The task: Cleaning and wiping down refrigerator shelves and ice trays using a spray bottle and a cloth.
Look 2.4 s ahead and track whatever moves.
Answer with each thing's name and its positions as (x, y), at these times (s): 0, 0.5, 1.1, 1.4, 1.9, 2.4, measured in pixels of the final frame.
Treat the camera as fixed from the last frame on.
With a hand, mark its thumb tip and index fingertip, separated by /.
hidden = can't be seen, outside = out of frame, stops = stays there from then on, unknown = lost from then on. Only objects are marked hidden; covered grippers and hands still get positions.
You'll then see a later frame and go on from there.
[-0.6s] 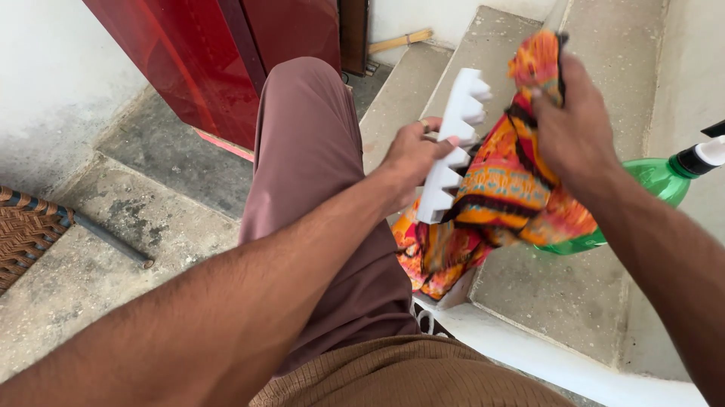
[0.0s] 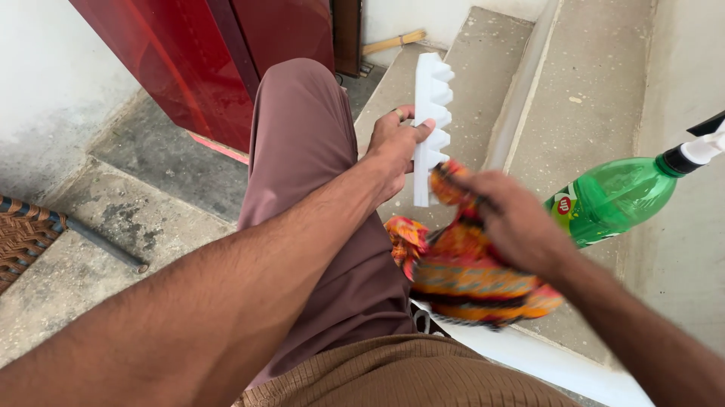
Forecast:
white plastic ice tray: (431, 128) (436, 179) (439, 180) (444, 166) (445, 136) (428, 144)
orange multicolored patterned cloth: (476, 266) (460, 218) (478, 216) (481, 206) (473, 204) (469, 196)
left hand: (431, 120)/(427, 110) (453, 163)/(448, 158) (448, 170)/(426, 139) (445, 165)/(423, 134) (428, 123)/(441, 115) (430, 89)/(469, 125)
right hand: (483, 205)/(451, 178) (473, 168)/(447, 138) (489, 167)/(462, 142) (517, 149)/(501, 120) (486, 123)/(467, 119) (469, 112)/(460, 110)

